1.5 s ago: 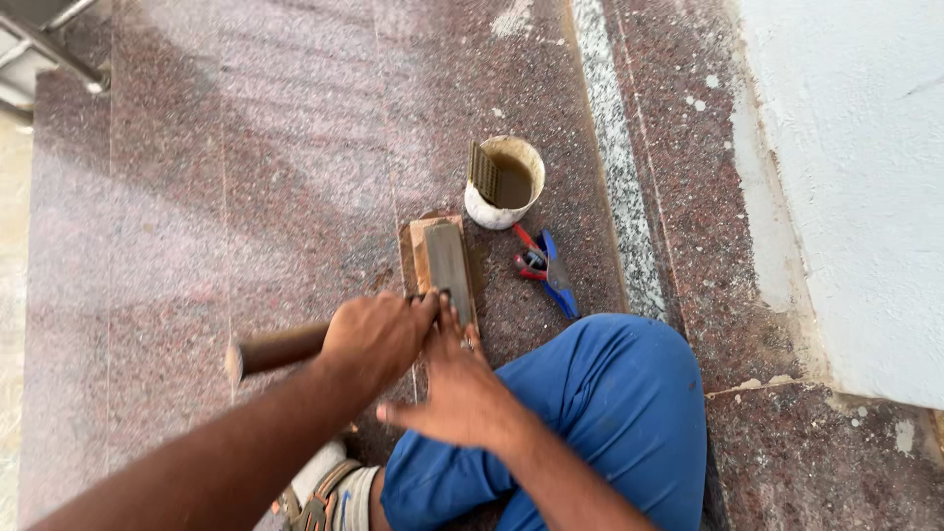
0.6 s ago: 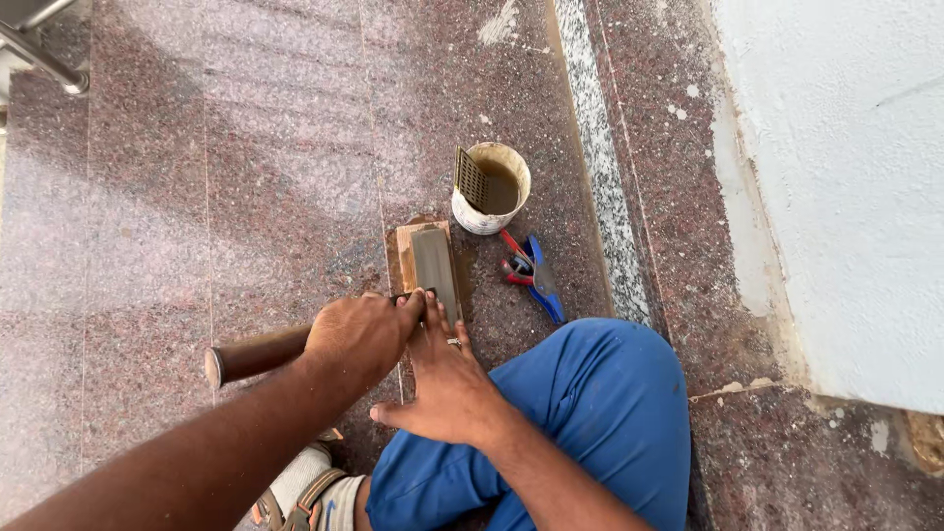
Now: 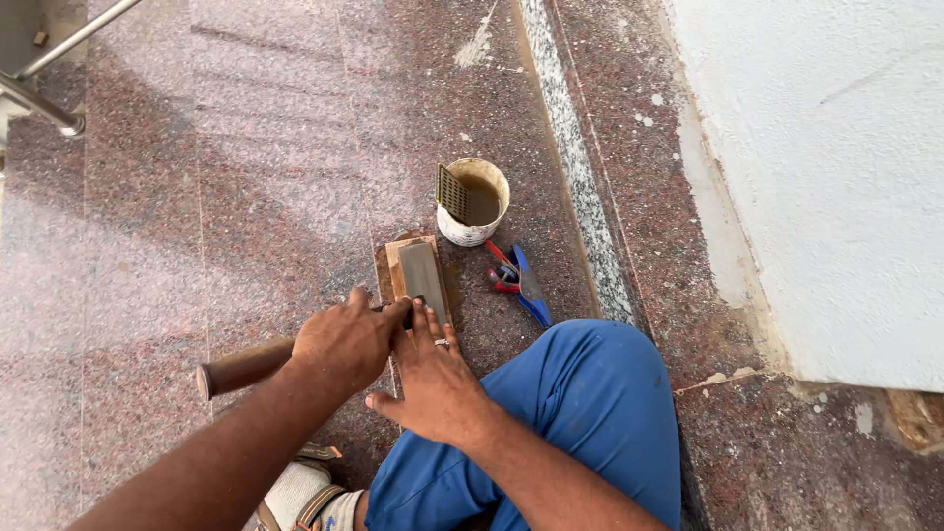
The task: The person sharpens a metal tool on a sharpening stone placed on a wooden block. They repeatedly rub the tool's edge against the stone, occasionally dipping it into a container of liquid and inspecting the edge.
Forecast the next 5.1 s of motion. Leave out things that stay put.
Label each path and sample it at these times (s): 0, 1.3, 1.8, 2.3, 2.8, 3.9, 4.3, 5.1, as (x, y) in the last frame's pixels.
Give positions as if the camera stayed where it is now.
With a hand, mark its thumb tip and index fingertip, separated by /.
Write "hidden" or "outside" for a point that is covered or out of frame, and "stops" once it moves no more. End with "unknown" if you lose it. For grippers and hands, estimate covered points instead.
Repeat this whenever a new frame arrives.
wooden-handled metal chisel: (280, 354) (282, 336) (285, 346) (285, 372) (288, 305) (274, 340) (278, 335) (287, 308)
left hand: (385, 336)/(403, 295) (387, 302)/(404, 279) (387, 306)/(402, 274) (387, 327)/(407, 293) (377, 298)/(390, 266) (376, 308)/(402, 278) (376, 299)/(393, 275) (383, 276)/(397, 252)
right hand: (370, 402)/(398, 314) (388, 391)/(397, 295) (401, 387)/(401, 293) (393, 436)/(402, 318) (399, 377)/(393, 280) (396, 410)/(392, 298) (400, 393)/(392, 286) (398, 374)/(394, 265)

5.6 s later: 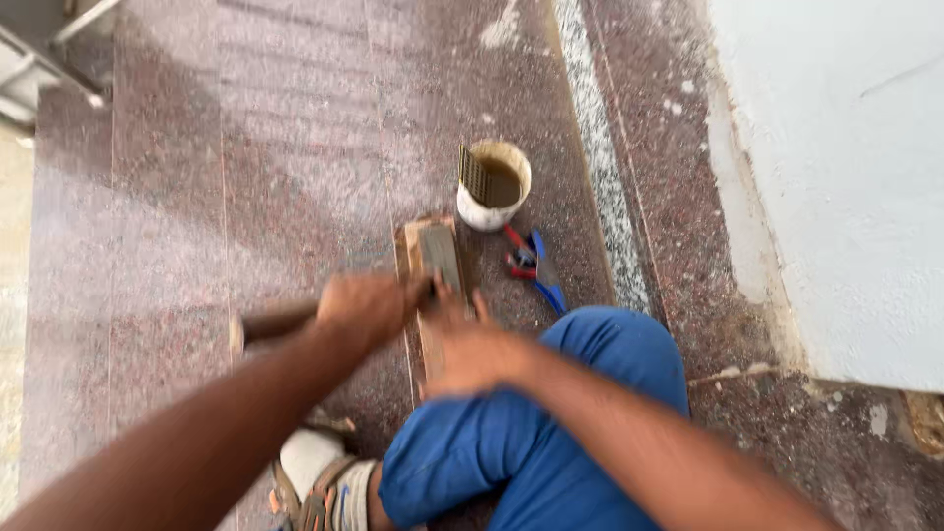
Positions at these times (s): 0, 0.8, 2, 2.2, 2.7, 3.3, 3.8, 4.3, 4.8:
wooden-handled metal chisel: (304, 314) (303, 284) (301, 281) (301, 348) (287, 341) (297, 284) (301, 311) (296, 360) (301, 383)
left hand: (404, 303)/(411, 294) (396, 267)/(403, 253) (400, 258)/(412, 237) (401, 319)/(422, 294) (387, 315)/(409, 289) (391, 269)/(412, 237) (393, 287)/(412, 261) (393, 326)/(412, 299) (398, 334)/(415, 294)
right hand: (422, 400)/(413, 305) (407, 356)/(413, 256) (396, 349)/(411, 251) (398, 409)/(417, 299) (380, 413)/(408, 302) (380, 366)/(404, 258) (392, 385)/(409, 275) (403, 428)/(416, 311) (417, 435)/(419, 325)

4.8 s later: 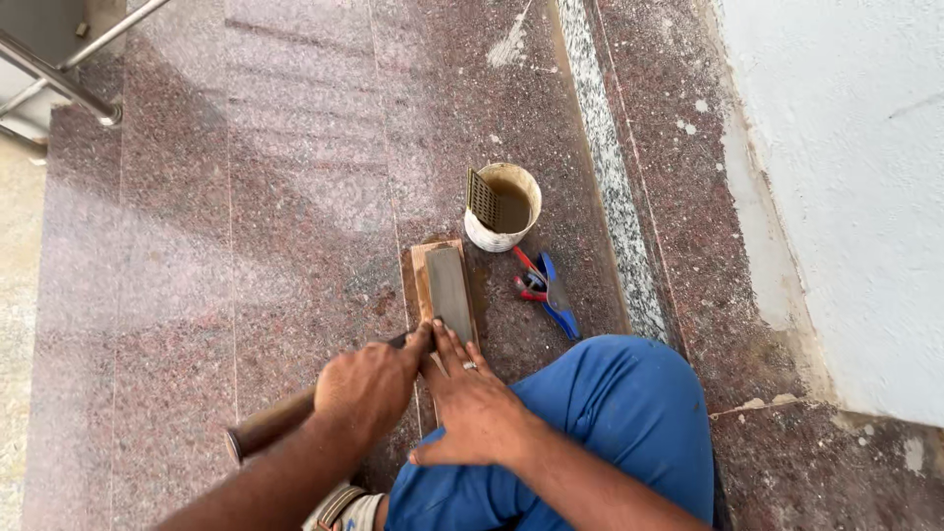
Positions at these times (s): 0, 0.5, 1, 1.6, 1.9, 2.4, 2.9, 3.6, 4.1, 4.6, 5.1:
wooden-handled metal chisel: (302, 407) (306, 381) (299, 335) (315, 351) (306, 310) (326, 322) (328, 362) (415, 328) (426, 320) (430, 314) (473, 363)
left hand: (401, 355)/(419, 312) (397, 341)/(410, 308) (392, 300)/(403, 275) (403, 323)/(415, 303) (401, 292)/(418, 262) (419, 303)/(425, 286) (418, 350)/(444, 309) (436, 341)/(399, 288) (445, 340)/(405, 288) (446, 340)/(405, 289) (499, 413)/(434, 317)
right hand: (420, 460)/(424, 344) (410, 437)/(420, 331) (397, 387)/(414, 285) (407, 419)/(419, 311) (397, 375)/(421, 277) (416, 395)/(426, 297) (423, 436)/(442, 321) (440, 302)/(448, 277) (434, 275)/(437, 286) (457, 243)/(443, 274) (518, 330)/(508, 294)

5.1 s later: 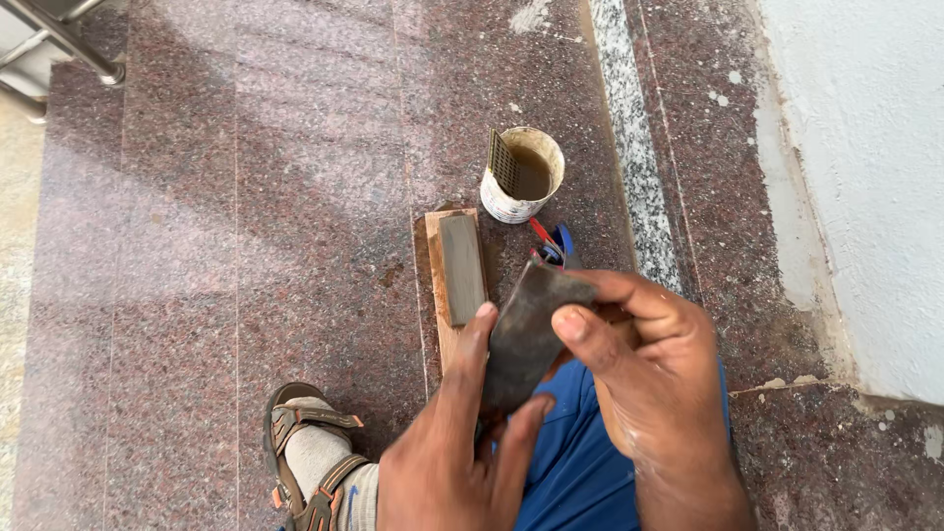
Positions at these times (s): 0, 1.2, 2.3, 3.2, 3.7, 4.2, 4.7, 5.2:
wooden-handled metal chisel: (516, 354) (525, 353) (524, 349) (499, 343) (509, 356) (491, 368) (503, 360) (488, 341)
left hand: (540, 408)/(476, 303) (543, 413)/(490, 312) (541, 408)/(493, 309) (468, 367)/(532, 336) (468, 371)/(551, 345) (472, 374)/(526, 352) (461, 368)/(549, 347) (455, 359)/(527, 333)
right hand: (569, 320)/(555, 282) (564, 255)/(552, 245) (548, 253)/(541, 217) (575, 318)/(564, 255) (578, 298)/(561, 255) (496, 357)/(488, 288) (547, 168)/(558, 169) (546, 176)/(545, 162)

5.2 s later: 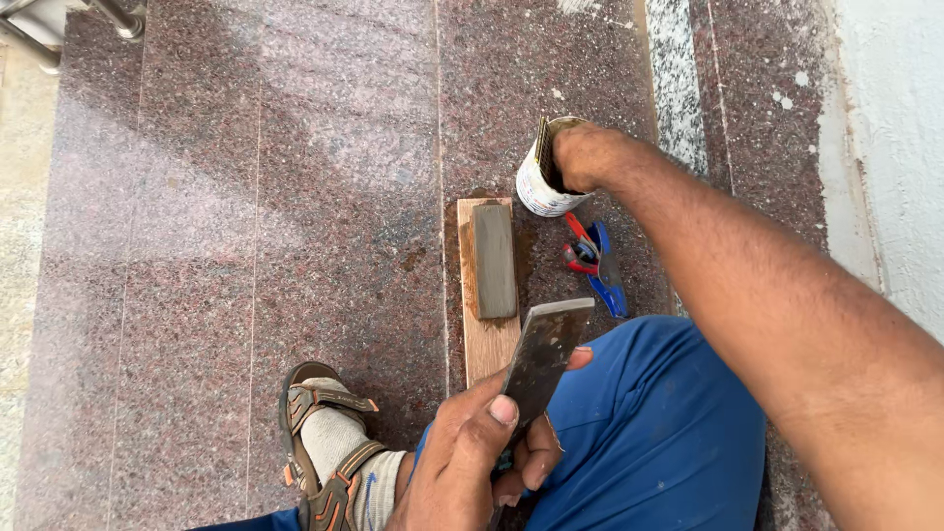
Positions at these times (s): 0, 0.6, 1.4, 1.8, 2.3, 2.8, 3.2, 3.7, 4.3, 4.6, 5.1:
wooden-handled metal chisel: (534, 373) (482, 342) (360, 379) (357, 326) (366, 243) (357, 271) (351, 253) (343, 317) (357, 256) (342, 320) (338, 259)
left hand: (502, 395)/(573, 362) (487, 362)/(473, 328) (452, 314)/(463, 271) (462, 289)/(477, 258) (451, 255)/(474, 231) (453, 286)/(478, 260) (457, 256)/(483, 234) (443, 299)/(479, 274) (458, 248)/(465, 229) (437, 313)/(472, 281) (431, 261)/(461, 226)
right hand: (581, 178)/(580, 163) (572, 197)/(571, 200) (473, 366)/(478, 288) (452, 364)/(483, 275) (431, 330)/(478, 235) (449, 385)/(481, 269) (464, 358)/(474, 260) (449, 391)/(482, 289) (429, 333)/(471, 239) (421, 407)/(473, 296) (419, 356)/(457, 250)

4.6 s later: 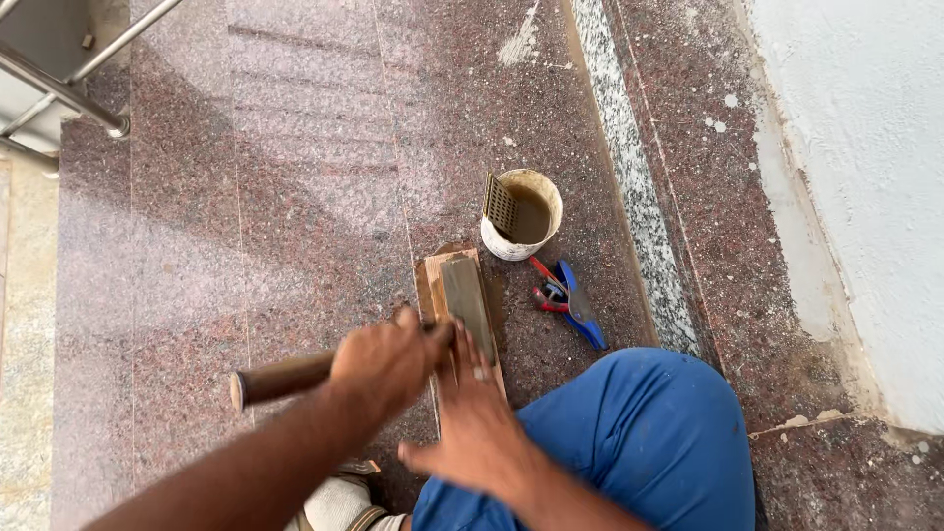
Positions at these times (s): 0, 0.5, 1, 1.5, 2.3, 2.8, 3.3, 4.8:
wooden-handled metal chisel: (317, 370) (308, 310) (318, 309) (333, 350) (332, 319) (329, 371) (314, 389) (337, 365)
left hand: (412, 351)/(446, 314) (400, 301)/(428, 262) (411, 294)/(410, 275) (424, 325)/(437, 282) (423, 300)/(434, 272) (421, 351)/(451, 302) (416, 373)/(444, 335) (432, 345)/(445, 296)
right hand: (404, 448)/(445, 330) (398, 396)/(425, 287) (399, 386)/(426, 272) (412, 415)/(438, 296) (415, 398)/(443, 287) (415, 448)/(448, 320) (398, 471)/(452, 345) (427, 367)/(461, 296)

